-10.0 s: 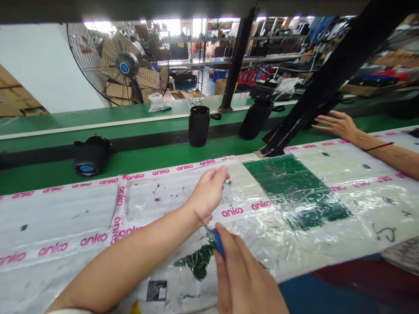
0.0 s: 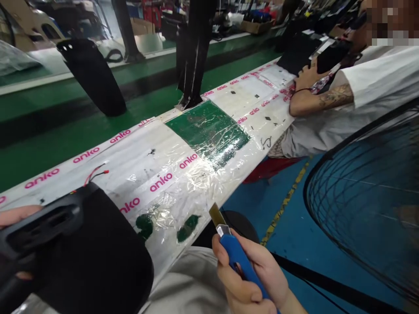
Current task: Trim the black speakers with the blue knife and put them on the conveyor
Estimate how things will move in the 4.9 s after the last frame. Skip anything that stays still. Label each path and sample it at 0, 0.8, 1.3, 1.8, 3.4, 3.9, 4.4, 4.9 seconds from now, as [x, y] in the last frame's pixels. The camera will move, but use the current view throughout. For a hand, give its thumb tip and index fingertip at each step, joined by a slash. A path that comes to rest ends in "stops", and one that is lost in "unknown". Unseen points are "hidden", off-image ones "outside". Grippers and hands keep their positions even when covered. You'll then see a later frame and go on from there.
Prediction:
blue utility knife: [237, 257] [205, 239] [182, 225] [171, 254] hidden hidden [150, 246] [149, 248]
black cylindrical speaker: hidden [51, 288] [43, 307] [95, 278] [103, 260] [99, 274] [87, 295] [93, 289]

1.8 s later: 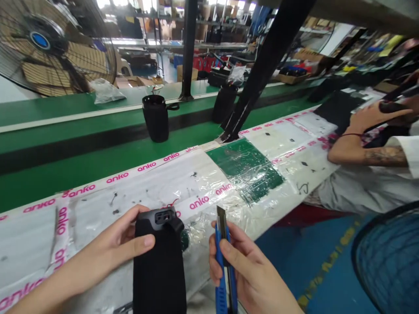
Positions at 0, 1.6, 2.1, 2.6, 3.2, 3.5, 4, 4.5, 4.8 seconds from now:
blue utility knife: [225, 266] hidden hidden [200, 255] [197, 257] [198, 258] [198, 253] [218, 253] [198, 254]
black cylindrical speaker: [159, 266] [169, 253] [164, 263] [156, 277] [159, 274] [158, 275] [161, 274] [163, 287] [165, 284]
left hand: [151, 232]/[155, 212] [168, 247]/[165, 206] [182, 266]/[158, 238] [168, 291]/[168, 245] [170, 291]/[171, 251] [171, 287]/[171, 248] [176, 278]/[167, 256] [181, 274]/[171, 254] [183, 276]/[169, 254]

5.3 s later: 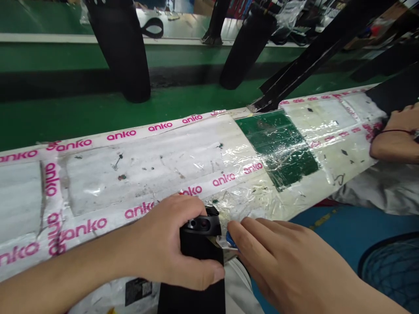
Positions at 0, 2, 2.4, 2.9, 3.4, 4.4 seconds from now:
blue utility knife: [230, 238] [301, 258] [242, 248] [229, 242] [227, 229] [267, 276]
black cylindrical speaker: [194, 266] [189, 310] [198, 291] [199, 274] [202, 272] [222, 282]
left hand: [220, 276]/[195, 240] [211, 272]/[199, 239] [224, 297]/[206, 229] [215, 301]/[209, 234] [217, 282]/[200, 238] [219, 293]/[213, 219]
right hand: [261, 249]/[229, 236] [306, 255]/[284, 248] [249, 250]/[235, 246] [238, 242]/[223, 231] [231, 233]/[227, 241] [256, 299]/[233, 239]

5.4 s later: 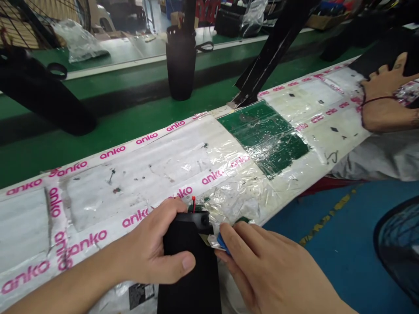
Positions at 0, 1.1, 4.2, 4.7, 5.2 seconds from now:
blue utility knife: [221, 242] [226, 224] hidden hidden [227, 278]
black cylindrical speaker: [189, 266] [201, 273] [36, 109] stops
black cylindrical speaker: [181, 65] [181, 65] hidden outside [182, 290]
left hand: [194, 260]/[193, 217] [204, 252]/[193, 224] unknown
right hand: [226, 247]/[217, 233] [233, 224]/[235, 232] unknown

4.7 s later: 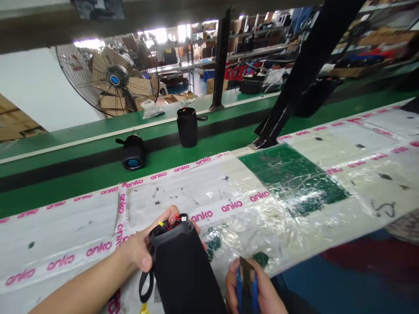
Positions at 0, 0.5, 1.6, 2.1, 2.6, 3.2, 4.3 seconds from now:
blue utility knife: hidden [237, 291] hidden [233, 263] [230, 263] [236, 257] [228, 269]
black cylindrical speaker: [185, 272] [198, 269] [207, 258] [205, 258] [206, 259] [208, 265] [197, 254]
left hand: [151, 272]/[174, 224] [200, 252]/[202, 212] [215, 269]/[209, 230] [215, 270]/[206, 233] [214, 273]/[205, 236] [215, 269]/[213, 229] [197, 263]/[197, 234]

